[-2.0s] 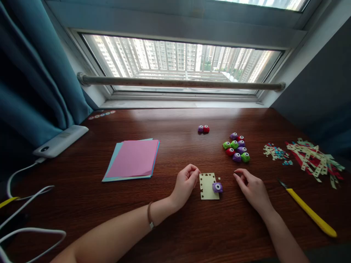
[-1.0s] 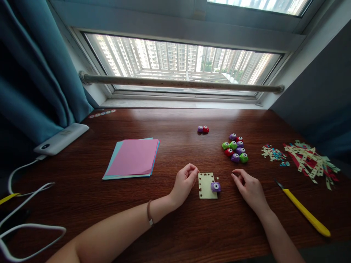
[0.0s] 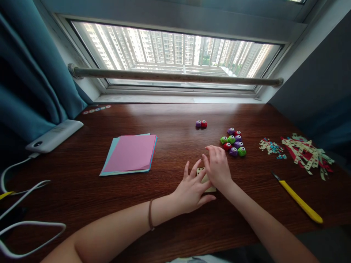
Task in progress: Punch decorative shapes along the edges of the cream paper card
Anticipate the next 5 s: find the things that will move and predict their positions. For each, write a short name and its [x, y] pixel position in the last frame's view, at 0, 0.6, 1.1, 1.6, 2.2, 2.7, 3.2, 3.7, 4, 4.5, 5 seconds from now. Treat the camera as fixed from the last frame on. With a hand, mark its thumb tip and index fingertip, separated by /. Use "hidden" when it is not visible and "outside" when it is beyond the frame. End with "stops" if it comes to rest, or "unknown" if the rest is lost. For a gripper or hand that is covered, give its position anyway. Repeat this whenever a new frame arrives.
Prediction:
cream paper card: [205, 179] [205, 180] [206, 179] [208, 180] [209, 180] [209, 182] [206, 184] [205, 191] [205, 195] [202, 197] [202, 199]
light purple craft punch: hidden hidden [216, 181] [222, 171] [229, 165] [240, 160] [238, 158] stops
left hand: [215, 198]/[216, 180] [214, 197]/[216, 180] [211, 190]/[219, 175] [209, 187]/[212, 171] [208, 186]/[212, 175] [207, 184]/[212, 179] [207, 186]/[214, 185] [208, 191]/[213, 196] [210, 194]/[216, 196] [210, 195]/[214, 200] [210, 195]/[214, 201]
right hand: [205, 155]/[205, 149] [200, 157]/[204, 151] [221, 185]/[219, 171] [224, 175]/[223, 168] [229, 170]/[230, 163] [239, 163]/[244, 160] [215, 187]/[213, 179] [215, 193]/[213, 192] [218, 197]/[217, 195] [220, 199]/[215, 193] [220, 197]/[216, 200]

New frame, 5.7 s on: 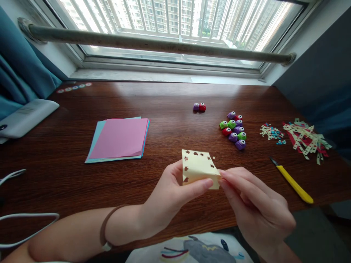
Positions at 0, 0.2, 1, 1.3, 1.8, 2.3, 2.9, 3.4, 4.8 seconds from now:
cream paper card: [200, 168] [200, 169] [198, 174] [198, 176] [198, 178] [198, 176] [201, 170] [213, 163] [195, 148]
left hand: [211, 179]/[210, 168] [213, 180]/[214, 170] [213, 178]/[218, 165] [214, 180]/[220, 171] [213, 182]/[221, 171] [213, 179]/[217, 170] [212, 184]/[215, 173] [215, 183]/[223, 168] [197, 160]/[202, 166]
right hand: [225, 186]/[223, 177] [218, 178]/[223, 164] [212, 178]/[215, 152] [214, 180]/[215, 153] [215, 181]/[216, 150] [214, 182]/[224, 154] [215, 178]/[218, 156] [211, 177]/[224, 154] [228, 164]/[228, 160]

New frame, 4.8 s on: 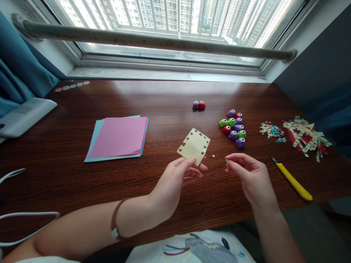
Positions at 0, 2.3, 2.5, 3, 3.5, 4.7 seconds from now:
cream paper card: [194, 146] [198, 152] stops
red craft punch: [202, 105] [202, 105] [202, 105] [201, 106] [215, 150] [212, 155]
left hand: [196, 158]/[202, 165] [198, 162]/[202, 158] [198, 163]/[201, 158] [198, 163]/[200, 150] stops

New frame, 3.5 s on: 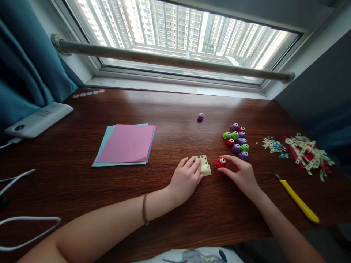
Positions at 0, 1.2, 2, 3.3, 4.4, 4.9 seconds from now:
red craft punch: [220, 162] [216, 167] [214, 171] [209, 169] [207, 170] [210, 171]
left hand: [204, 174]/[203, 163] [204, 174]/[203, 163] [204, 174]/[203, 163] [215, 196]/[221, 173] [218, 211]/[217, 167] [217, 207]/[215, 167]
right hand: [219, 169]/[221, 158] [217, 172]/[218, 164] [218, 175]/[215, 168] [231, 151]/[226, 146] [208, 145]/[214, 138] [207, 147]/[209, 140]

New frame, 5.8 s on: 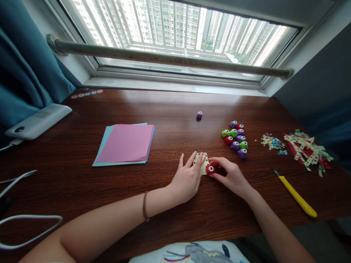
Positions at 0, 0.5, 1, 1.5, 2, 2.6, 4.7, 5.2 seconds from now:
cream paper card: [202, 163] [205, 164] [205, 164] [205, 166] [205, 166] hidden [208, 169] [208, 169]
red craft punch: [210, 169] [225, 161] [235, 156] [234, 152] stops
left hand: [201, 174]/[206, 155] [201, 175]/[210, 163] stops
right hand: [213, 173]/[211, 161] [227, 165]/[225, 158] [237, 160]/[236, 154] [216, 170]/[214, 171] [217, 167]/[219, 170] [217, 169]/[218, 171] unknown

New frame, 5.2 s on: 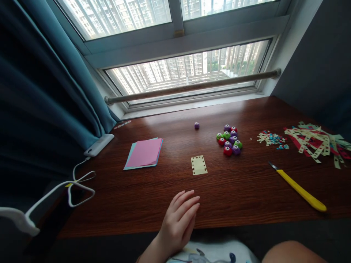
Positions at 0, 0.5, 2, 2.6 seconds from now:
cream paper card: [199, 165] [199, 165] [191, 166] [191, 164]
purple craft punch: [196, 126] [196, 126] [205, 152] [207, 157]
left hand: [191, 215]/[201, 208] [183, 179]/[193, 174] [189, 172]/[191, 164] [188, 170]/[191, 162]

